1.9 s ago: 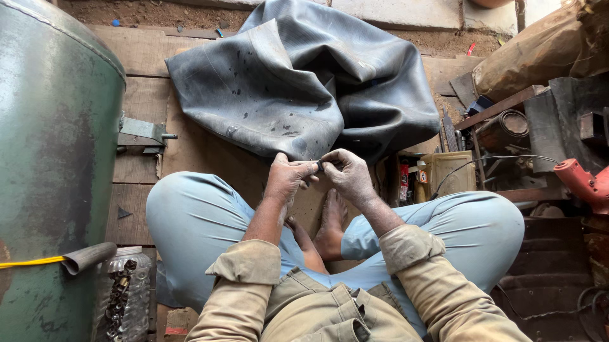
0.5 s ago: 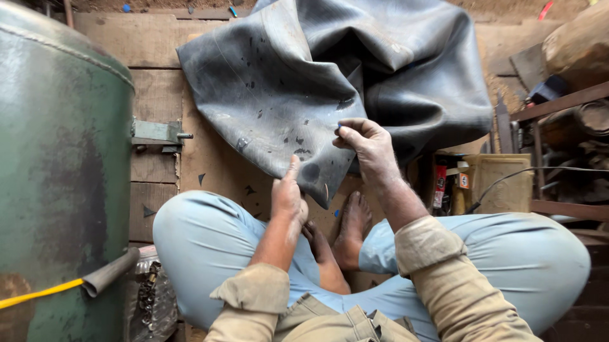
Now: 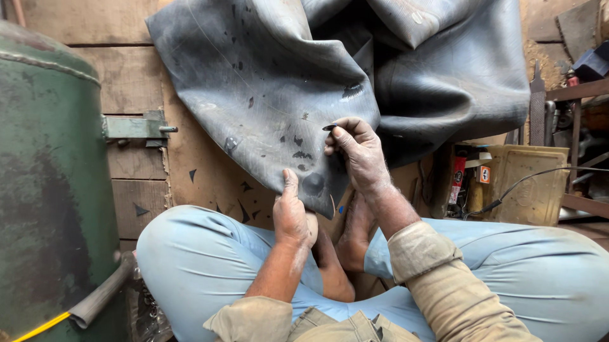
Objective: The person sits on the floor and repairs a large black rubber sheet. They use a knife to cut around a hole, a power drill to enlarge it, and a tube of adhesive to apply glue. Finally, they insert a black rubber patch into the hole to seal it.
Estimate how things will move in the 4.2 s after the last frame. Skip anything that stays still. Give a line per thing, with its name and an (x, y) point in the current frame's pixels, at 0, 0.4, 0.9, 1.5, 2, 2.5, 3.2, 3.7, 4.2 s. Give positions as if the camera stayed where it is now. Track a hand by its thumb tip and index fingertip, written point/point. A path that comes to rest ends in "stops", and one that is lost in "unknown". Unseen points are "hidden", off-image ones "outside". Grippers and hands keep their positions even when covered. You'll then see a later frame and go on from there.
large black rubber sheet (inner tube): (333, 76) (332, 73) (334, 106) (344, 121) (343, 123) (337, 124) (332, 126) (339, 135) (345, 132)
small round black rubber patch: (329, 127) (325, 131) (327, 162) (319, 188) (316, 188) stops
left hand: (284, 169)/(303, 162) (283, 169)/(302, 161) (287, 171)/(303, 166) (290, 172)/(309, 170) (290, 171)/(308, 170) (288, 172)/(305, 171) (289, 174)/(304, 173) (313, 195)/(312, 185) (313, 192)/(308, 186)
right hand: (339, 129)/(335, 125) (335, 132)/(332, 129) (334, 159)/(332, 157) (324, 186)/(324, 182) (320, 187)/(321, 184) (318, 189)/(318, 184) (321, 191)/(322, 188) (320, 189)/(321, 186) (319, 194)/(324, 188)

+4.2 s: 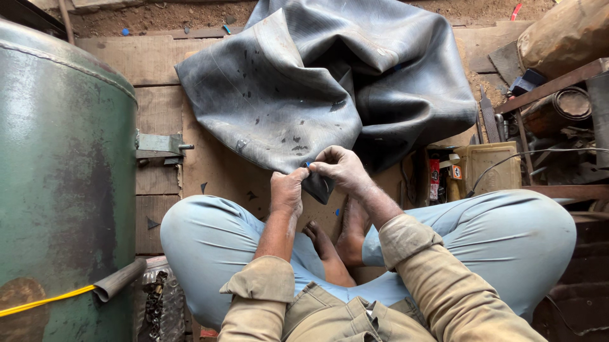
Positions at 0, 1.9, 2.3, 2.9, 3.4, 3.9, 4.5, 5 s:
large black rubber sheet (inner tube): (324, 85) (346, 77) (343, 99) (350, 90) (330, 96) stops
small round black rubber patch: (307, 165) hidden hidden (330, 167) stops
metal tire lever with flat end: hidden hidden hidden hidden hidden (401, 194) (381, 170) (353, 136)
left hand: (307, 169)/(303, 167) (270, 138)/(268, 141) (339, 167)/(337, 179) (297, 137)/(282, 140) (336, 171)/(320, 152) (337, 170)/(310, 153) (336, 170)/(302, 157) (340, 172)/(303, 157)

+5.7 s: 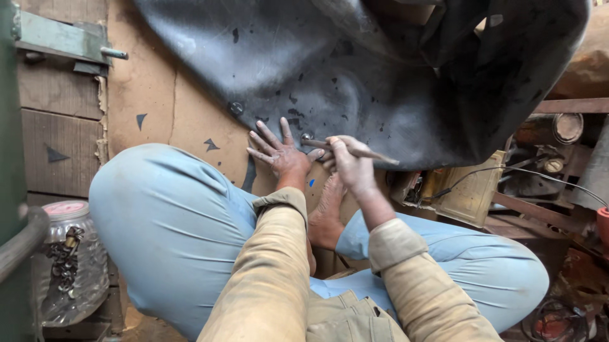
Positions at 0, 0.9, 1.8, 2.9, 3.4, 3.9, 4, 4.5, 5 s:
metal tire lever with flat end: (347, 149) (361, 166) (341, 158) (350, 156) (357, 170) (355, 158) (355, 159) (395, 164) (373, 188)
right hand: (334, 140)/(326, 141) (341, 146)/(337, 138) (322, 148)/(318, 143) (332, 145)/(328, 143) (334, 148)/(330, 141) (326, 142)/(323, 141) (331, 138)/(325, 134) (378, 171)/(382, 178) (425, 189)/(426, 189)

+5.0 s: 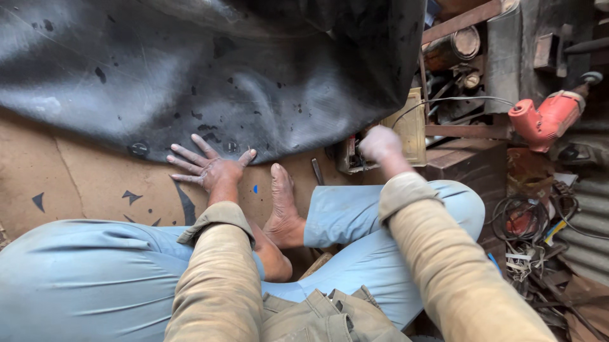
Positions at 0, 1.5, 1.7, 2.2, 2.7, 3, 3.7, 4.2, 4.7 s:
left hand: (255, 152)/(190, 135) (250, 159)/(196, 139) (248, 159)/(198, 139) (243, 156)/(197, 134) (237, 156)/(197, 133) (245, 154)/(195, 137) (247, 152)/(194, 134) stops
right hand: (365, 149)/(367, 148) (252, 170)/(261, 162) (246, 164)/(260, 161) (247, 164)/(261, 158) (244, 165)/(256, 159) (244, 166)/(259, 162) (246, 156)/(262, 160) (251, 159)/(266, 158) (248, 154)/(262, 156)

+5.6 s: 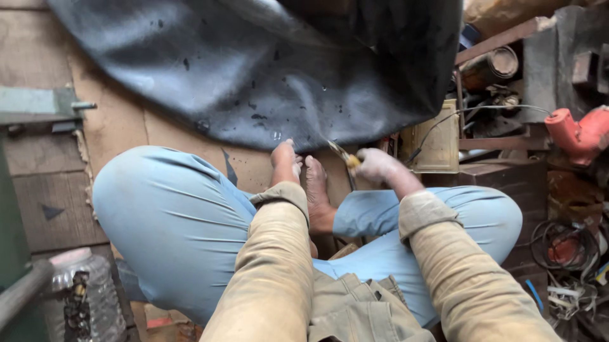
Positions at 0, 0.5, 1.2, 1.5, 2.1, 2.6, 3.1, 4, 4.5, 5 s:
large black rubber sheet (inner tube): (276, 66) (285, 47) outside (315, 11) (325, 72) (308, 73) (309, 83) (289, 89) (277, 88) (265, 88)
patch roller with yellow wooden handle: (346, 158) (361, 167) (361, 167) hidden hidden hidden hidden hidden hidden hidden
left hand: (284, 137)/(288, 146) (273, 104)/(286, 99) (220, 5)/(244, 29) (197, 64)/(221, 59) (231, 104)/(250, 98) (222, 110)/(245, 97) (238, 113)/(261, 109) (256, 116)/(273, 111) stops
right hand: (352, 174)/(358, 165) (378, 143)/(392, 116) (240, 137)/(239, 116) (262, 156)/(254, 127) (328, 134)/(325, 132) (328, 138)/(326, 144) (272, 130)/(277, 140) (293, 133)/(292, 139) (299, 127)/(296, 132) (301, 124)/(299, 128)

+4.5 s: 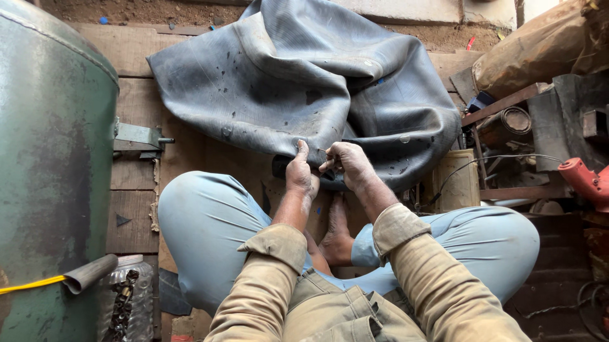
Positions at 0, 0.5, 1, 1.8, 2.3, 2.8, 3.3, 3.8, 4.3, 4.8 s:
red power drill: (587, 183) (587, 183) (587, 183) (590, 165) outside (391, 123) (370, 133) (377, 138) stops
left hand: (299, 140)/(314, 140) (299, 140)/(312, 141) (299, 141)/(311, 142) (291, 133)/(301, 127) (291, 135)/(302, 133) (285, 141)/(295, 138) (291, 146)/(300, 144) (310, 160)/(313, 155) (313, 160)/(310, 157) (311, 162)/(309, 158)
right hand: (332, 149)/(329, 153) (334, 148)/(332, 152) (334, 147)/(331, 151) (588, 166)/(560, 164) (597, 192)/(591, 188) (401, 145)/(400, 142) (364, 148)/(370, 139) (318, 153)/(319, 148) (321, 148)/(324, 148) (328, 146)/(327, 149)

